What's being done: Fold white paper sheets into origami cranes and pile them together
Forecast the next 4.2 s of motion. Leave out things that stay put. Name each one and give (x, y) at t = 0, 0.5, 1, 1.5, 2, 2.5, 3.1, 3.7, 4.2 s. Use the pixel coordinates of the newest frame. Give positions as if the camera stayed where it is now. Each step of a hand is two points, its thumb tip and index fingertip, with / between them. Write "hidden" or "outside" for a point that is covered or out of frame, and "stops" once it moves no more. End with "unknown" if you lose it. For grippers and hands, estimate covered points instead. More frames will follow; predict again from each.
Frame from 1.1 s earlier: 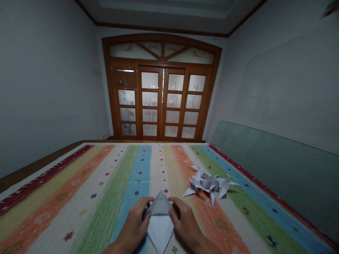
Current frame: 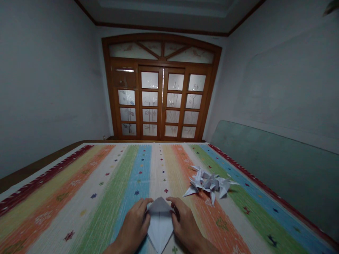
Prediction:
partly folded white paper sheet: (160, 222) (160, 220) (160, 220) (160, 224) (162, 226) (162, 228) (161, 236) (163, 242) (163, 243)
left hand: (147, 213)/(155, 202) (152, 211)/(155, 204) (153, 210)/(155, 203) (153, 215)/(153, 209) (156, 219)/(155, 210) (153, 225)/(158, 207) (149, 228)/(155, 230) (153, 236)/(160, 235) (153, 248)/(160, 246)
right hand: (174, 215)/(165, 202) (169, 212)/(166, 197) (168, 209)/(166, 196) (168, 218)/(164, 207) (170, 220)/(164, 200) (169, 226)/(166, 193) (174, 232)/(164, 230) (170, 248)/(163, 235) outside/(161, 237)

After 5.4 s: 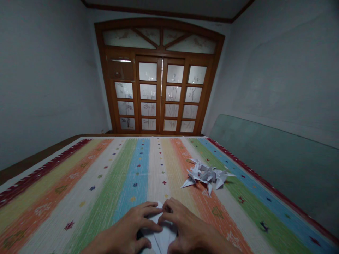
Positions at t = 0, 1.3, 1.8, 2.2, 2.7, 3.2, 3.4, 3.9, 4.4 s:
partly folded white paper sheet: (160, 234) (160, 228) (157, 223) (161, 224) (161, 217) (159, 208) (156, 206) (158, 207) (158, 210)
left hand: (150, 248)/(162, 233) (156, 223)/(158, 225) (153, 217)/(157, 220) (151, 220)/(157, 215) (148, 219)/(150, 197) (149, 202)/(150, 189) (146, 200)/(149, 193) (153, 213)/(156, 203) (140, 219)/(156, 207)
right hand: outside/(158, 227) outside/(155, 220) (167, 235)/(157, 222) (170, 216)/(163, 219) (169, 203)/(169, 208) (166, 208)/(168, 200) (165, 208)/(165, 196) (173, 215)/(171, 217) (171, 208)/(165, 201)

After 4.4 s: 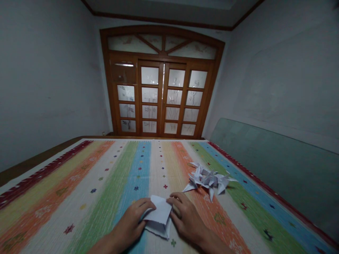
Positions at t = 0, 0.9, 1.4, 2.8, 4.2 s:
partly folded white paper sheet: (159, 215) (159, 219) (157, 220) (158, 221) (160, 226)
left hand: (140, 224)/(156, 211) (151, 206)/(155, 205) (150, 209)/(156, 203) (151, 211)/(152, 209) (154, 220)/(159, 207)
right hand: (173, 213)/(166, 205) (172, 209)/(167, 206) (168, 210)/(164, 207) (170, 204)/(164, 202) (168, 228)/(159, 207)

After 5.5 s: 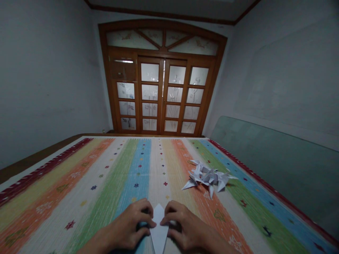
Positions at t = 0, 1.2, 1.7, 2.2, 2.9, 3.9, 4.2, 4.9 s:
partly folded white paper sheet: (159, 229) (158, 225) (157, 220) (157, 220) (159, 218) (161, 208) (163, 205) (161, 209)
left hand: (147, 233)/(156, 230) (150, 222)/(156, 218) (147, 212)/(153, 191) (148, 219)/(154, 219) (153, 217)/(156, 218) (150, 215)/(153, 199) (151, 214)/(153, 203) (156, 206)/(156, 206)
right hand: (168, 236)/(159, 228) (165, 224)/(161, 224) (169, 212)/(163, 207) (169, 217)/(160, 214) (166, 228)/(158, 215) (168, 208)/(164, 209) (170, 205)/(168, 198) (167, 204)/(166, 199)

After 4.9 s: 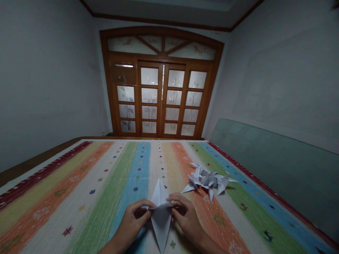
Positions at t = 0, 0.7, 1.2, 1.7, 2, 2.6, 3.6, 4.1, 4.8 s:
partly folded white paper sheet: (161, 213) (158, 214) (158, 213) (154, 217) (155, 227) (159, 224) (158, 227) (157, 226) (154, 224)
left hand: (156, 211)/(156, 211) (156, 213)/(155, 206) (157, 209)/(153, 196) (151, 209)/(155, 199) (148, 223)/(157, 203) (146, 217)/(151, 213) (147, 216)/(153, 220) (141, 215)/(146, 222) (136, 224)/(143, 226)
right hand: (167, 209)/(166, 203) (165, 211)/(163, 211) (163, 213)/(165, 197) (169, 208)/(167, 198) (164, 220)/(160, 211) (173, 214)/(171, 216) (169, 217)/(161, 217) (166, 219)/(160, 224) (162, 240)/(159, 226)

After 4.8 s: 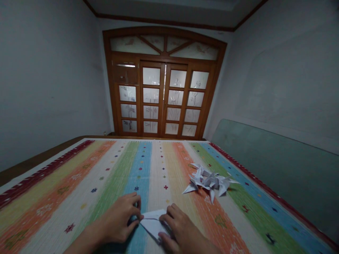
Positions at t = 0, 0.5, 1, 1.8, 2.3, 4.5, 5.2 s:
partly folded white paper sheet: (155, 224) (156, 223) (155, 225) (156, 225) (156, 225) (154, 223) (162, 209)
left hand: (136, 223)/(144, 225) (147, 224)/(150, 228) (147, 223)/(151, 226) (143, 219)/(149, 226) (139, 219)/(145, 223) (141, 223)/(138, 233) (147, 221)/(153, 224)
right hand: (162, 239)/(159, 226) (162, 240)/(157, 228) (159, 234)/(157, 236) (166, 226)/(164, 226) (163, 234)/(158, 218) (157, 232)/(154, 222) (172, 213)/(161, 205)

